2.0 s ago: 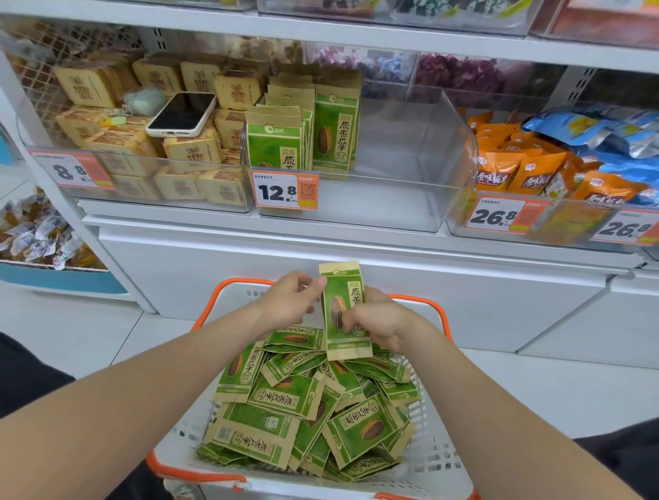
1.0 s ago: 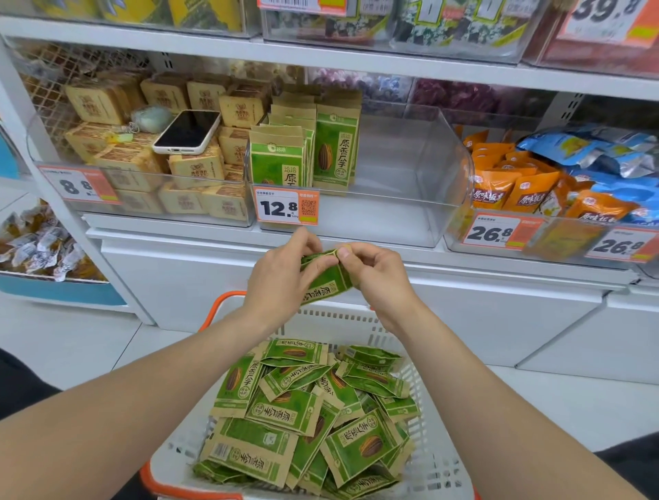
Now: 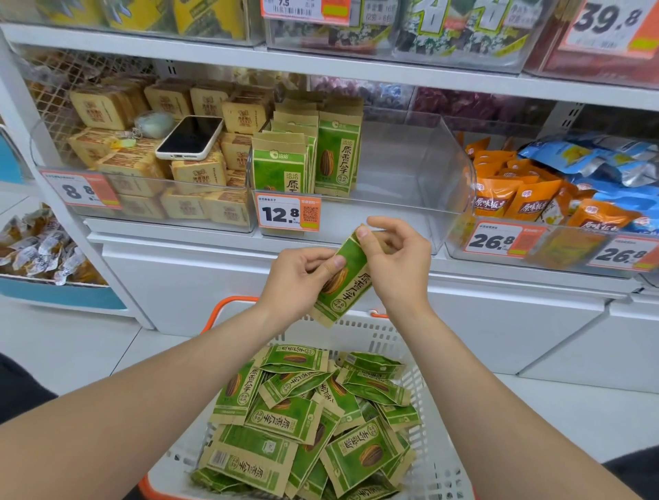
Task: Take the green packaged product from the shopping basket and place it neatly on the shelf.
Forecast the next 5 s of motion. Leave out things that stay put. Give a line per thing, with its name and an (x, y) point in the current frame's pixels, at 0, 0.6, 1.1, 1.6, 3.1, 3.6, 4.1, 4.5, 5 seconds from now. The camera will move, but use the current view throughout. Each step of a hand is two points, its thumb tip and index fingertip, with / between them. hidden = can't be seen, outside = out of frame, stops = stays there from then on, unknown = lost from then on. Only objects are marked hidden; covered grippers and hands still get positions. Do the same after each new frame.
green sunflower seed packet: (347, 276) (348, 207) (357, 146) (339, 157) stops
green sunflower seed packet: (283, 416) (283, 416) (283, 416) (283, 416) (283, 416) (287, 418) (331, 354) (335, 284) (367, 181)
left hand: (339, 258)/(345, 256) (321, 164)/(314, 159) (316, 185)/(240, 122) (315, 185)/(239, 128) (281, 441)/(326, 399) (320, 428)/(320, 379) (323, 313)/(325, 327) (315, 243)/(320, 268) (304, 189)/(308, 170)
right hand: (360, 231)/(368, 222) (367, 180)/(357, 206) (366, 134)/(379, 135) (352, 168)/(362, 158) (356, 382)/(355, 384) (358, 378)/(344, 375) (337, 356)/(329, 346) (338, 278)/(338, 264) (376, 145)/(377, 154)

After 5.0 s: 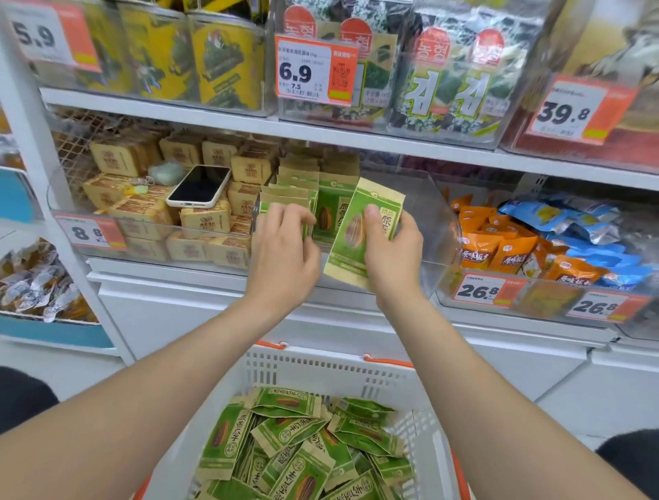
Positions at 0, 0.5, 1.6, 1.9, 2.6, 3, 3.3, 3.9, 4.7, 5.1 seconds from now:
green sunflower seed packet: (364, 234) (345, 204) (335, 208) (335, 208) (334, 216) stops
green sunflower seed packet: (227, 492) (227, 492) (227, 492) (227, 492) (227, 492) (227, 492) outside (288, 442) (304, 374) (312, 359)
left hand: (306, 240)/(310, 224) (305, 237)/(297, 189) (305, 242)/(298, 196) (304, 243)/(297, 195) (300, 349)/(297, 347) (252, 467)/(280, 464) (247, 494)/(281, 475) (305, 409)/(297, 420) (291, 322)/(288, 368) (316, 329)/(316, 366)
right hand: (373, 205)/(373, 211) (356, 208)/(365, 185) (327, 236)/(321, 234) (327, 237)/(325, 246) (331, 353)/(322, 348) (341, 461)/(333, 459) (328, 451)/(323, 453) (314, 427)/(313, 423) (320, 336)/(312, 352) (328, 338)/(318, 332)

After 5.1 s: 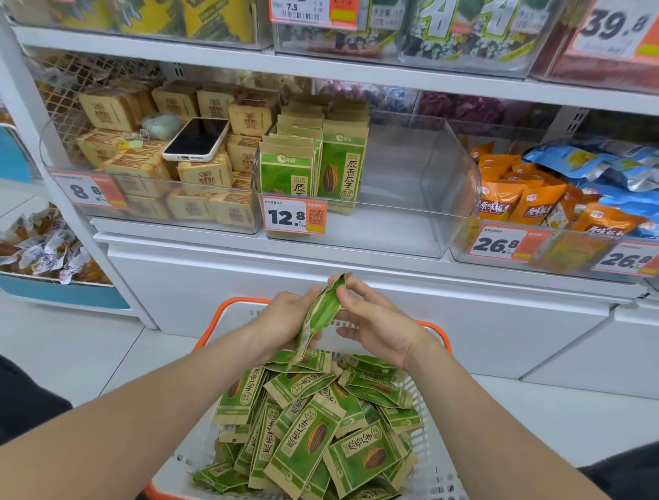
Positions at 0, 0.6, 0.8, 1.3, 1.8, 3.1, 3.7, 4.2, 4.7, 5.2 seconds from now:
green sunflower seed packet: (320, 315) (336, 305) (334, 291) (343, 249) (370, 137) (342, 173) stops
green sunflower seed packet: (301, 362) (301, 362) (301, 362) (301, 362) (301, 362) (301, 362) (301, 362) (313, 361) (326, 344) (366, 326)
left hand: (323, 286)/(324, 323) (324, 281)/(335, 288) (320, 271)/(328, 271) (319, 211)/(332, 240) (309, 186)/(299, 136) (315, 221)/(311, 219) (294, 347)/(295, 346) (282, 356)/(286, 358) (303, 324)/(313, 319) (325, 315)/(340, 299)
right hand: (335, 293)/(325, 288) (347, 280)/(352, 267) (345, 276)/(342, 278) (355, 230)/(342, 234) (377, 117)/(375, 128) (356, 172)/(364, 195) (350, 347)/(354, 351) (355, 345)/(357, 351) (359, 333)/(361, 333) (350, 296)/(343, 309)

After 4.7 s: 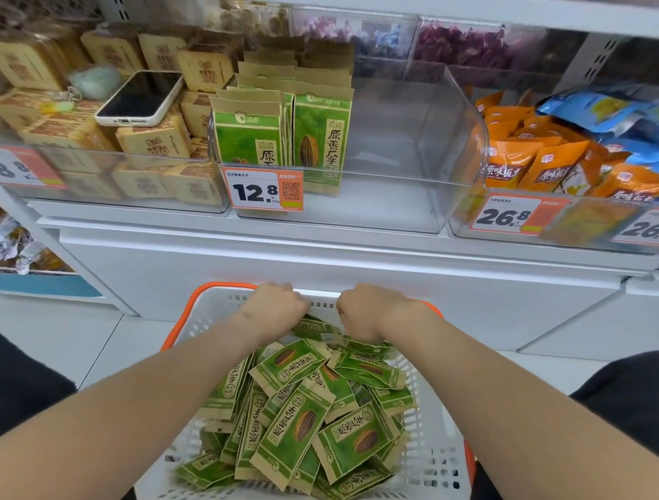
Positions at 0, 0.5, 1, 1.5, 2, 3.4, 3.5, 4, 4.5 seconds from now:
green sunflower seed packet: (314, 329) (354, 314) (322, 273) (311, 188) (359, 94) (317, 139) (317, 139) (318, 141) (313, 139)
left hand: (287, 309)/(299, 303) (308, 302)/(324, 284) (298, 201)/(292, 239) (253, 110)/(268, 131) (292, 160)/(206, 86) (288, 185)/(287, 166) (294, 197)/(300, 172) (304, 222)/(309, 220) (307, 259)/(300, 259)
right hand: (347, 319)/(350, 318) (336, 280)/(329, 294) (335, 219)/(330, 213) (321, 149)/(319, 167) (392, 76)/(381, 81) (340, 131)/(352, 163) (339, 129)/(355, 159) (337, 133)/(361, 154) (335, 160)/(346, 158)

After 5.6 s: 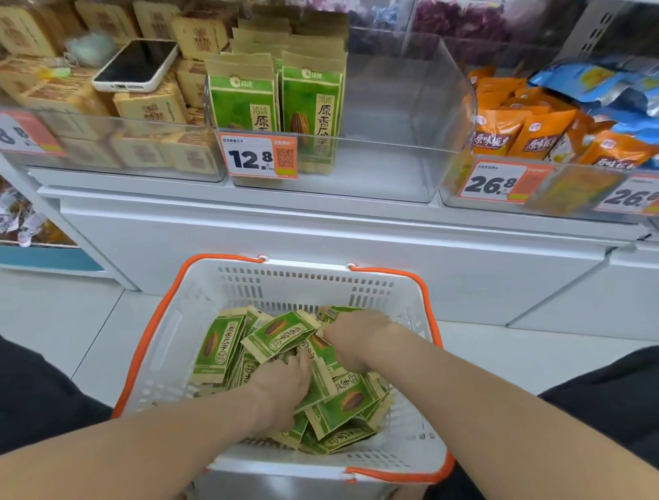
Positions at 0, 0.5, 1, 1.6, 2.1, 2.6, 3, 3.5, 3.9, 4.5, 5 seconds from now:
green sunflower seed packet: (312, 383) (329, 319) (311, 249) (327, 107) (310, 108) (310, 107) (312, 107) (312, 119) stops
green sunflower seed packet: (280, 335) (280, 335) (280, 335) (280, 335) (280, 335) (280, 335) (280, 335) (280, 335) (280, 335) (280, 335) (282, 320)
left hand: (291, 415)/(306, 349) (322, 349)/(325, 294) (291, 217)/(292, 232) (267, 106)/(273, 132) (279, 121)/(229, 60) (279, 122)/(226, 60) (284, 123)/(202, 55) (261, 139)/(228, 107) (265, 250)/(263, 251) (260, 364)/(276, 332) (273, 364)/(265, 326)
right hand: (349, 342)/(343, 343) (311, 308)/(324, 286) (335, 230)/(328, 241) (338, 130)/(355, 103) (331, 112)/(337, 94) (303, 119)/(348, 113) (288, 118)/(315, 126) (316, 113)/(356, 110) (294, 216)/(299, 206) (315, 310)/(308, 309) (336, 306)/(337, 311)

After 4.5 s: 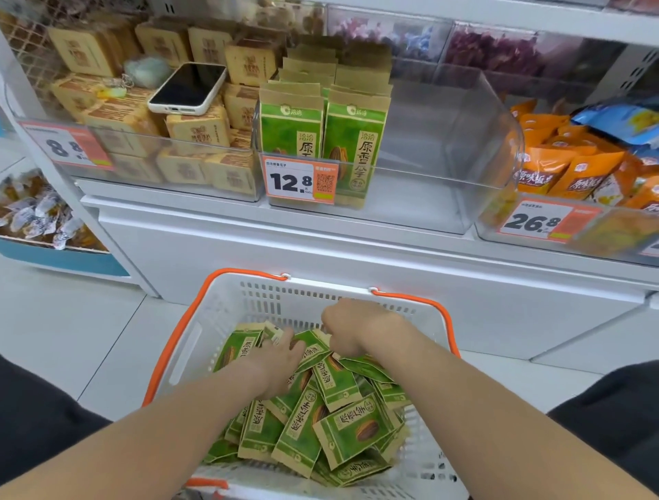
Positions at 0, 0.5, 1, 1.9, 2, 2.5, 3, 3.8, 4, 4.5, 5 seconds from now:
green sunflower seed packet: (305, 350) (306, 343) (337, 316) (378, 123) (391, 89) (354, 140) (348, 154) stops
left hand: (279, 385)/(296, 352) (294, 387)/(286, 345) (351, 343)/(336, 304) (294, 137)/(308, 141) (301, 157)/(310, 135) (307, 180)/(311, 140) (319, 196)/(325, 149) (336, 301)/(339, 300) (345, 343)/(349, 345) (316, 433)/(346, 416) (336, 454)/(403, 445)
right hand: (340, 335)/(332, 332) (362, 332)/(364, 338) (337, 311)/(343, 300) (385, 130)/(388, 106) (401, 105)/(406, 88) (365, 149)/(383, 132) (367, 151)/(392, 147) (362, 291)/(358, 281) (390, 352)/(385, 350) (395, 358)/(382, 352) (397, 360)/(387, 356)

